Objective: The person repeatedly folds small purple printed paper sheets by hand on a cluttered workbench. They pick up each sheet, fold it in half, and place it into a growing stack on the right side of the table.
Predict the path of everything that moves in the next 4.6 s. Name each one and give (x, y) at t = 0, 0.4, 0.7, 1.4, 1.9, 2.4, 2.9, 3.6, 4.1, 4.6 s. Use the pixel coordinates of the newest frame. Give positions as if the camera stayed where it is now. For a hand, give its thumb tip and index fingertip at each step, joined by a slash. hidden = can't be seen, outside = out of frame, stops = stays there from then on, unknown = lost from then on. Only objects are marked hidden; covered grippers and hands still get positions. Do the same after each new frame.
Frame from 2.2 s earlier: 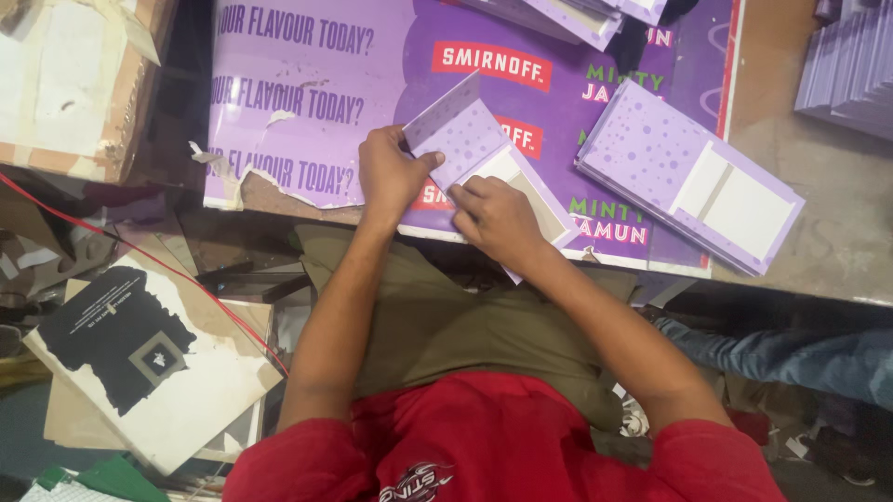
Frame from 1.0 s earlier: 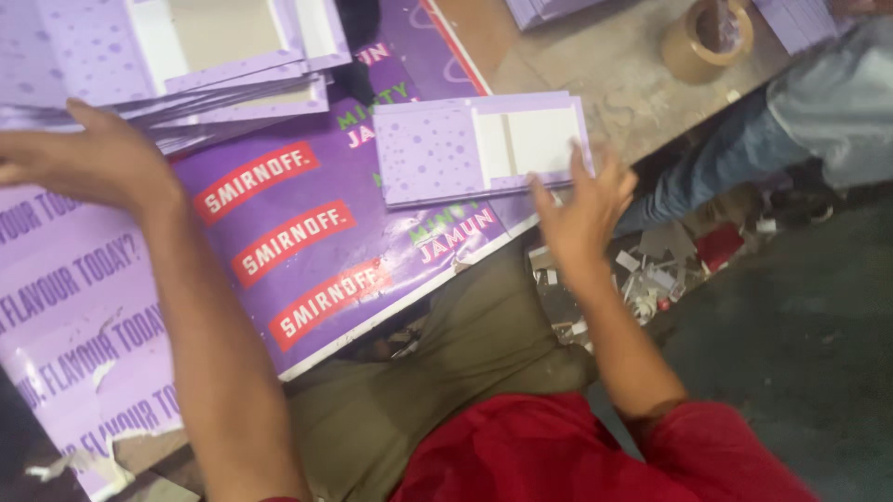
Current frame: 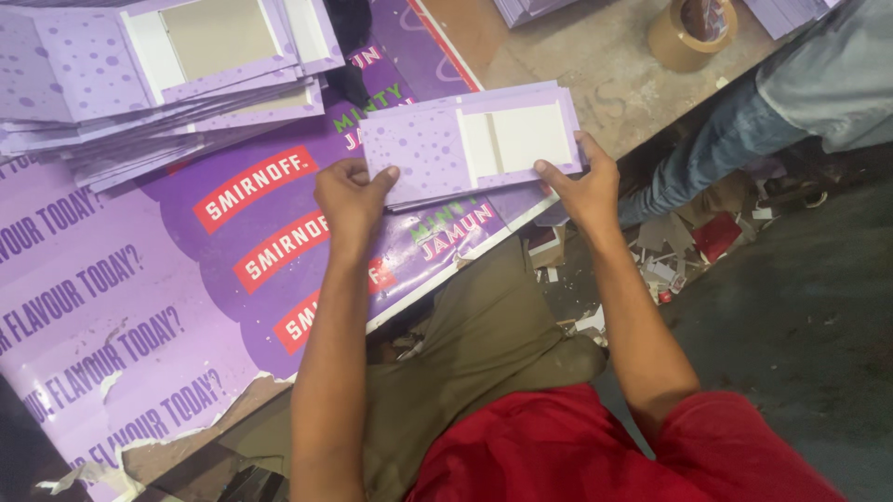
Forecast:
purple dotted sheet with white panel: (470, 144) (446, 151) (445, 149) (464, 135) (489, 132) (507, 131) (476, 119) (367, 164) (332, 270) (332, 267)
purple dotted sheet with white panel: hidden hidden hidden hidden hidden hidden (550, 175) (526, 106) (517, 114) (517, 114)
small stack of purple dotted sheets: (473, 153) (465, 155) (464, 152) (481, 186) (493, 187) (507, 187) (559, 145) (523, 124) stops
left hand: (391, 174)/(373, 169) (377, 179)/(374, 157) (361, 174)/(348, 155) (389, 177)/(371, 146) (407, 174)/(371, 146) (428, 179)/(402, 147) (409, 172)/(354, 128) (302, 245)/(286, 226) (243, 278)/(177, 269) (270, 272)/(227, 250)
right hand: (539, 165)/(560, 136) (539, 157)/(560, 135) (539, 163)/(556, 140) (546, 138)/(571, 126) (594, 105)/(563, 86) (517, 145)/(493, 135) (472, 165)/(460, 140) (476, 181)/(445, 140) (412, 224)/(396, 205) (357, 326)/(314, 292)

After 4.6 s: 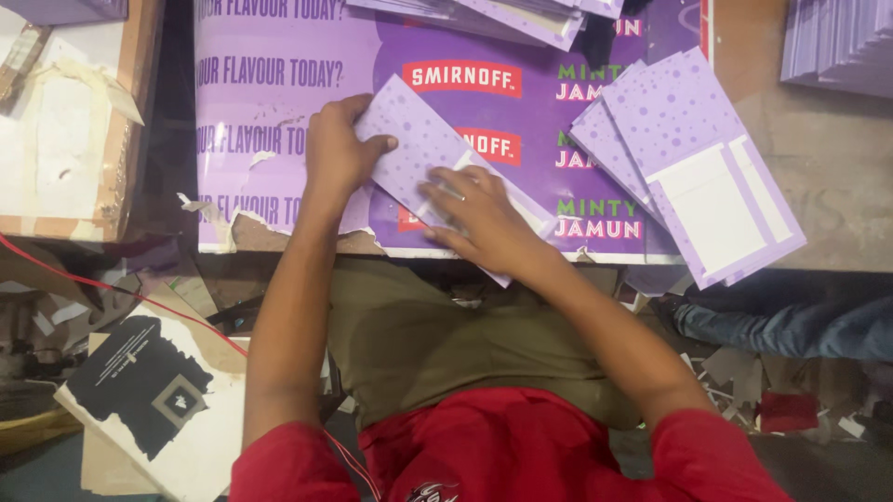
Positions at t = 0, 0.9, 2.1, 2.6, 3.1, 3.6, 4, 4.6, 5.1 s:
purple dotted sheet with white panel: (449, 179) (422, 180) (460, 209) (435, 202) (436, 185) (454, 194) (421, 106) outside outside
purple dotted sheet with white panel: (691, 160) (691, 160) (691, 160) (691, 160) (691, 160) (691, 160) (691, 160) (702, 183) (483, 224)
left hand: (394, 150)/(375, 110) (387, 152)/(342, 113) (392, 185)/(396, 147) (408, 186)/(389, 159) (402, 174)/(382, 161) (405, 184)/(395, 169) (372, 134)/(361, 145) (518, 116)/(503, 118) (458, 193)/(450, 162)
right hand: (432, 239)/(422, 187) (413, 197)/(408, 163) (433, 133)/(439, 104) (440, 222)/(432, 193) (451, 191)/(451, 168) (472, 174)/(472, 151) (542, 218)/(555, 184) (717, 285)/(722, 250) (530, 342)/(519, 302)

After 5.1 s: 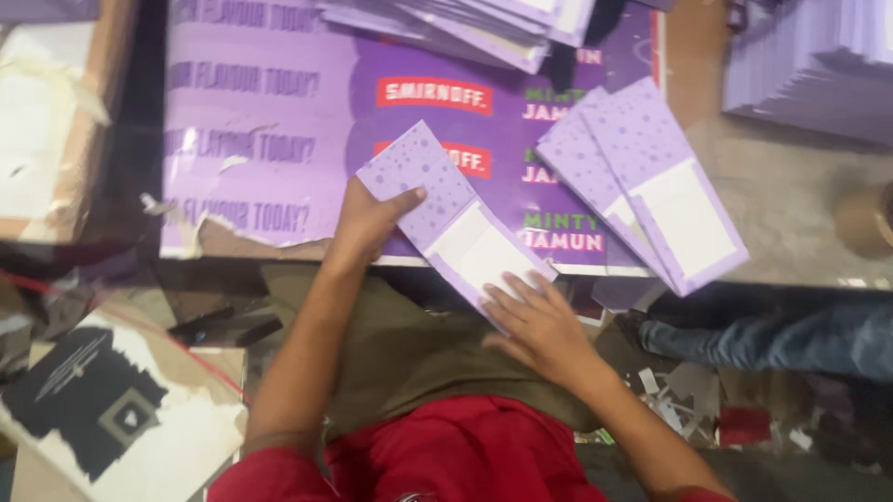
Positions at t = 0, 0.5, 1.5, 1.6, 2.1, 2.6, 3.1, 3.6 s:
purple dotted sheet with white panel: (453, 223) (431, 213) (432, 199) (433, 200) (415, 183) (431, 197) (454, 207) (434, 198)
left hand: (429, 192)/(423, 163) (362, 173)/(349, 164) (358, 173)/(348, 170) (357, 170)/(346, 169) (368, 186)/(348, 166) (369, 195)/(361, 180) (387, 219)/(388, 194) (383, 206)/(378, 187)
right hand: (497, 338)/(487, 299) (387, 234)/(379, 191) (404, 158)/(400, 134) (404, 159)/(402, 135) (412, 222)/(401, 196) (412, 205)/(413, 193) (432, 192)/(438, 180) (454, 213)/(447, 179)

